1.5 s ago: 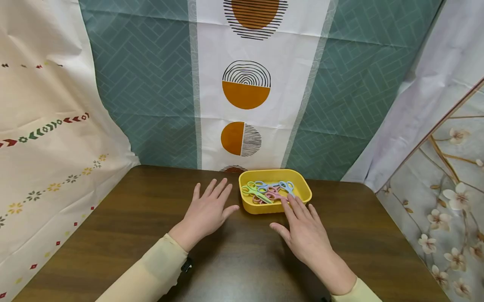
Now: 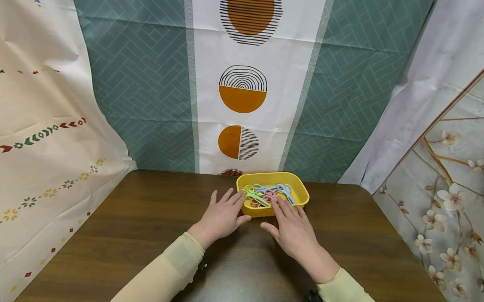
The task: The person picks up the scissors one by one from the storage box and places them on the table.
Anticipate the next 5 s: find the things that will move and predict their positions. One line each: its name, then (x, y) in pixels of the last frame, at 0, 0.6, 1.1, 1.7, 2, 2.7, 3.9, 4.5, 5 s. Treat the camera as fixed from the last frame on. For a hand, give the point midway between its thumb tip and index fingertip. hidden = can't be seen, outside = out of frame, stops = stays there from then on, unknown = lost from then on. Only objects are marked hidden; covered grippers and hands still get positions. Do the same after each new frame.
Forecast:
yellow plastic storage box: (272, 194) (272, 194) (270, 195) (268, 197) (268, 199) (268, 199) (264, 202) (262, 205) (261, 207)
right hand: (266, 213) (265, 217) (266, 219) (268, 221) (269, 221) (265, 220) (271, 221) (272, 217) (277, 213)

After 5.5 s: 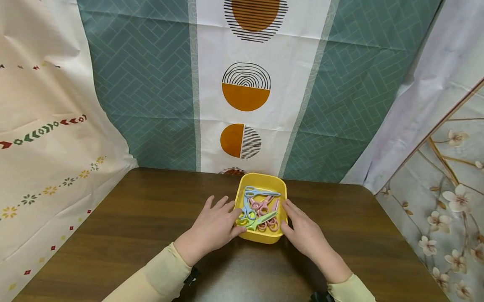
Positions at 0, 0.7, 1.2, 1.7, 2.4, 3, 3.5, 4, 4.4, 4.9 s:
right hand: (281, 212) (282, 214) (281, 219) (277, 232) (278, 241) (280, 245) stops

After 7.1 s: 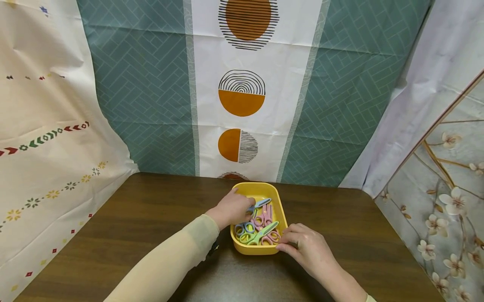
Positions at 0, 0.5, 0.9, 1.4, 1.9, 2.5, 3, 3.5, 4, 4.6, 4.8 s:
light blue scissors: (256, 206) (256, 204) (256, 197) (249, 195) (235, 193) (217, 190) (204, 189) (193, 193) (185, 195) stops
left hand: (250, 214) (248, 211) (249, 208) (244, 205) (228, 203) (210, 200) (198, 200) (186, 202) (179, 204) (176, 211) (176, 211)

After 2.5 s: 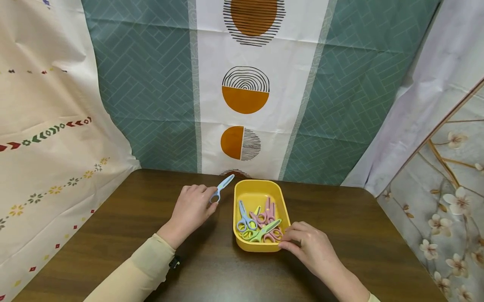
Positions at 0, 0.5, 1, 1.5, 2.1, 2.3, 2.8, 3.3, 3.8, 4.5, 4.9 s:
light blue scissors: (220, 188) (207, 187) (195, 190) (188, 192) (185, 194) (185, 194) (186, 194) (184, 194) (180, 193) (169, 192) (160, 190)
left hand: (213, 198) (201, 197) (189, 199) (181, 201) (178, 208) (178, 208) (185, 209) (184, 216) (181, 214) (170, 210) (162, 209)

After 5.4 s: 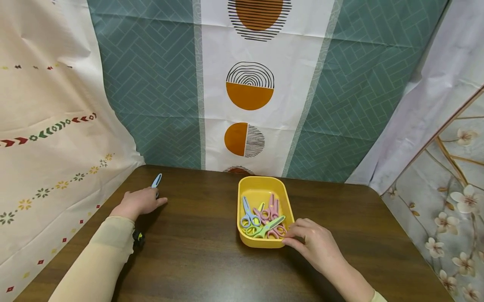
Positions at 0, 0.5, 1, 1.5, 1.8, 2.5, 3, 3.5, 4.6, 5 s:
light blue scissors: (155, 184) (147, 181) (142, 180) (143, 179) (147, 175) (138, 186) stops
left hand: (157, 200) (149, 196) (144, 196) (144, 196) (149, 184) (171, 179) (188, 183) (201, 186) (238, 200) (252, 206)

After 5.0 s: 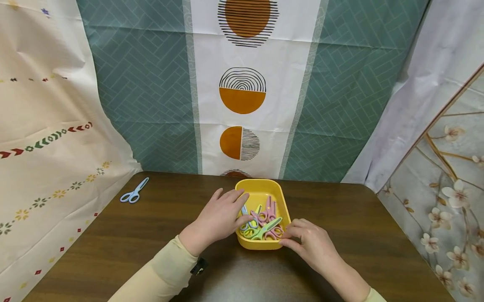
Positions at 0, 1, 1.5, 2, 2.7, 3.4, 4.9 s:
left hand: (248, 208) (259, 217) (259, 224) (256, 226) (259, 225) (258, 227) (255, 220)

